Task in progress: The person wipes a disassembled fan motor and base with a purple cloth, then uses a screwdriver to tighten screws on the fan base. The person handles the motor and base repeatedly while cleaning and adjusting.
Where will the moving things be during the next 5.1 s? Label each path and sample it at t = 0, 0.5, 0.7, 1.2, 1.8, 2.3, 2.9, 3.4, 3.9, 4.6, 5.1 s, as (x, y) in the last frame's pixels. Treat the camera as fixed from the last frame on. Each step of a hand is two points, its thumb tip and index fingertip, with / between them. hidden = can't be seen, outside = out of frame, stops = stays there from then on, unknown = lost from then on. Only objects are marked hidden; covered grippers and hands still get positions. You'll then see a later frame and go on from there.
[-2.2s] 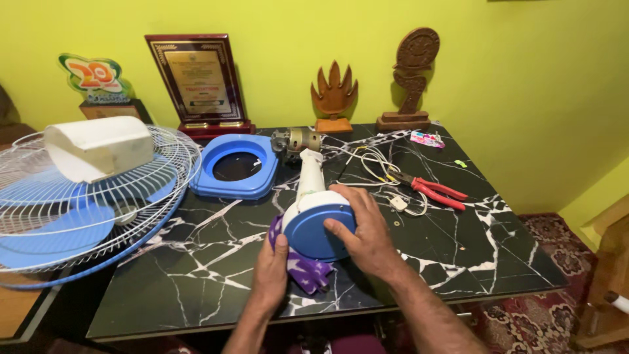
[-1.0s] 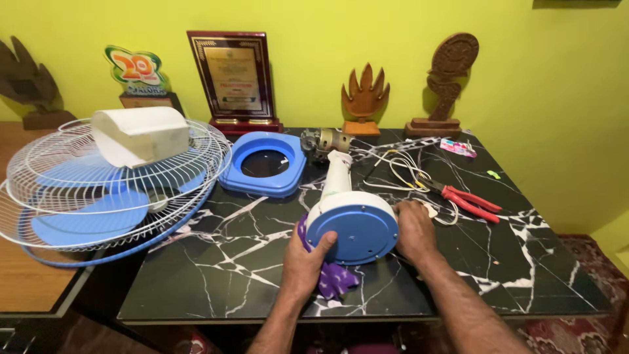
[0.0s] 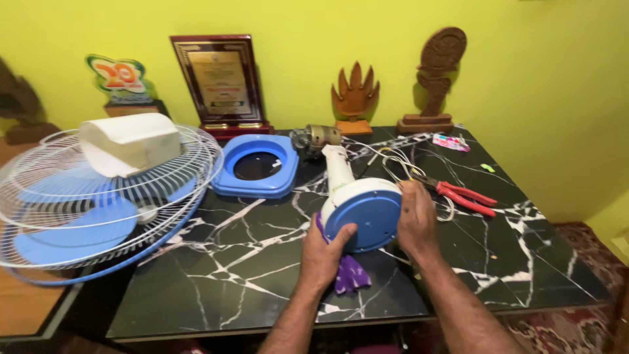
blue and white fan base with motor: (357, 199) (351, 192) (350, 200) (351, 194) (348, 190) (351, 189) (355, 187) (356, 187) (359, 188) stops
purple patterned cloth: (347, 269) (342, 249) (289, 223) stops
green-handled screwdriver: (403, 184) (396, 173) (404, 194) (391, 229) (388, 221) (390, 221) stops
left hand: (353, 224)/(335, 212) (341, 211)/(306, 186) (354, 207)/(331, 172) (364, 197)/(342, 170) (363, 197)/(341, 169) (369, 198)/(347, 169) (374, 197)/(352, 167) (371, 199)/(353, 167) (374, 196)/(357, 167) (375, 192)/(360, 161) (376, 192)/(360, 160)
right hand: (411, 181)/(398, 188) (398, 176)/(389, 182) (408, 197)/(404, 194) (396, 232)/(400, 228) (390, 226)/(396, 218) (395, 227)/(398, 222) (396, 228)/(398, 223) (394, 232)/(401, 226) (400, 231)/(382, 228) (406, 230)/(387, 219) (404, 231)/(385, 218)

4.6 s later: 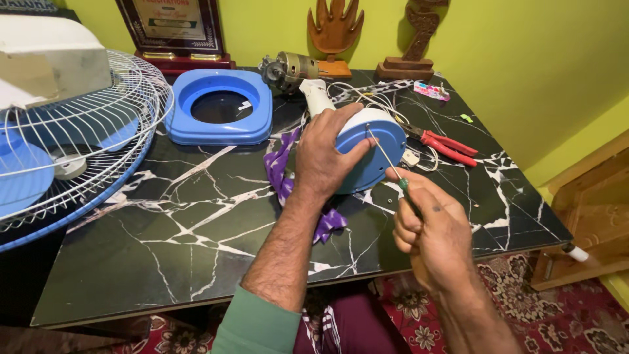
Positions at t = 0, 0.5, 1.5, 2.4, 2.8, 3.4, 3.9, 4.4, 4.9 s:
green-handled screwdriver: (400, 179) (397, 180) (404, 173) (401, 159) (399, 159) (405, 159) (396, 159) (398, 152) (396, 159)
right hand: (414, 186)/(388, 175) (413, 186)/(386, 173) (417, 170)/(384, 167) (410, 150)/(382, 148) (394, 162)/(379, 143) (403, 156)/(382, 142) (394, 160)/(371, 142) (401, 144)/(397, 145) (396, 161)/(376, 145)

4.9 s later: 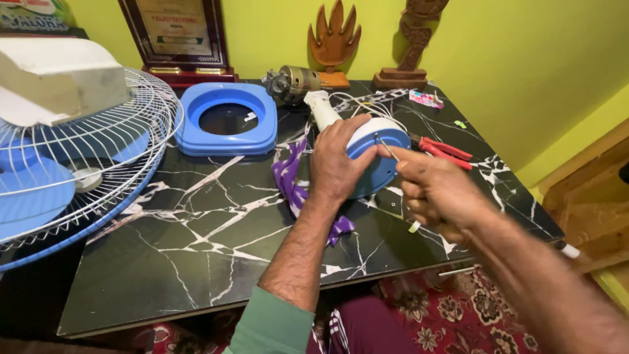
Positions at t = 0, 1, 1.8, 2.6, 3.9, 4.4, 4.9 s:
green-handled screwdriver: (402, 164) (407, 179) (418, 170) (405, 167) (393, 170) (406, 173) (410, 173)
small metal screw: (377, 137) (378, 134) (382, 139) (374, 138) (360, 141) (364, 139) (368, 141)
left hand: (375, 150)/(368, 117) (377, 149)/(367, 117) (383, 151)/(367, 120) (379, 152)/(364, 121) (365, 151)/(350, 120) (370, 151)/(355, 122) (372, 153)/(357, 124)
right hand: (403, 167)/(382, 152) (411, 179)/(385, 155) (418, 155)/(407, 165) (406, 178)/(401, 152) (389, 172)/(384, 158) (420, 166)/(420, 145) (435, 182)/(434, 189)

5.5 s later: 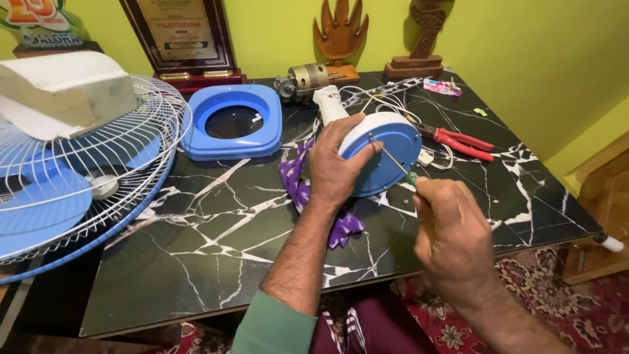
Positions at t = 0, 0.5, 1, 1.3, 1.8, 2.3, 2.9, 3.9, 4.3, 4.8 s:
green-handled screwdriver: (410, 176) (411, 173) (418, 177) (418, 173) (412, 177) (408, 184) (412, 176) (406, 177) (415, 176) (433, 181)
right hand: (415, 193)/(423, 185) (417, 188)/(428, 185) (429, 182)/(426, 188) (440, 167)/(402, 173) (424, 193)/(418, 173) (410, 174)/(376, 162) (411, 171)/(404, 157) (416, 203)/(394, 159) (430, 170)/(435, 155) (453, 185)/(450, 180)

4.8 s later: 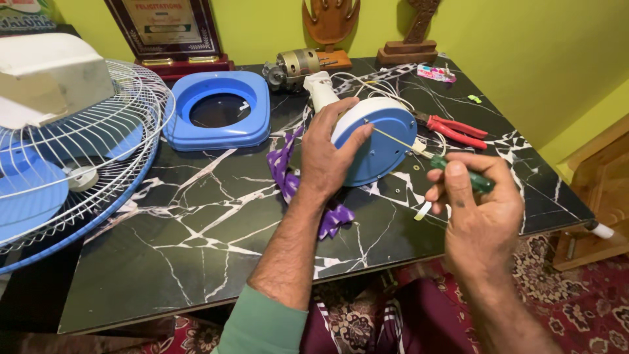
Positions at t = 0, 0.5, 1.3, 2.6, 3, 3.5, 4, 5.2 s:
green-handled screwdriver: (430, 159) (420, 172) (416, 156) (404, 154) (407, 150) (405, 151) (405, 150) (397, 155)
left hand: (369, 130)/(353, 101) (369, 128)/(352, 91) (364, 126)/(353, 96) (363, 125)/(353, 94) (363, 125)/(353, 94) (362, 127)/(351, 95) (363, 127)/(354, 96) (362, 124)/(370, 103)
right hand: (451, 163)/(448, 158) (429, 187)/(437, 177) (427, 168)/(436, 162) (409, 164)/(416, 157) (416, 160)/(426, 138) (422, 158)/(436, 135) (412, 168)/(417, 160) (405, 174)/(422, 137)

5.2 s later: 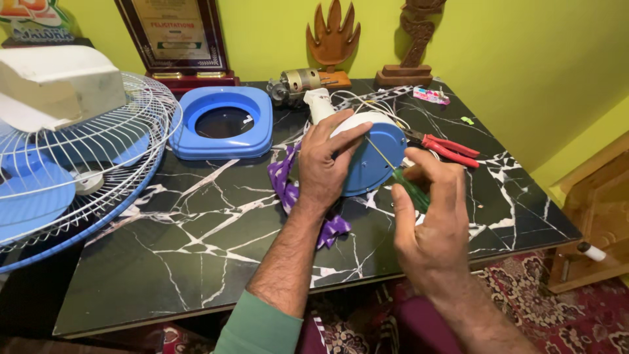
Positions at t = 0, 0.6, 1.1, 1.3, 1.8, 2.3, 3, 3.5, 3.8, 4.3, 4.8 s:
green-handled screwdriver: (395, 171) (409, 166) (405, 172) (402, 175) (403, 183) (395, 151) (391, 138) (459, 207) (458, 209) (471, 202) (439, 191)
left hand: (361, 143)/(369, 124) (364, 141)/(364, 128) (360, 142)/(366, 128) (362, 140)/(360, 130) (370, 140)/(360, 131) (369, 144)/(348, 117) (365, 150)/(355, 113) (378, 144)/(357, 115) (377, 144)/(357, 115) (375, 144)/(356, 116) (374, 133)/(358, 120)
right hand: (402, 189)/(417, 154) (417, 184)/(427, 169) (413, 188)/(426, 166) (408, 195)/(416, 167) (405, 185)/(392, 182) (380, 145)/(388, 150) (371, 142)/(383, 143) (447, 212)/(450, 213) (448, 217)/(450, 213) (463, 208)/(456, 195) (448, 188)/(424, 178)

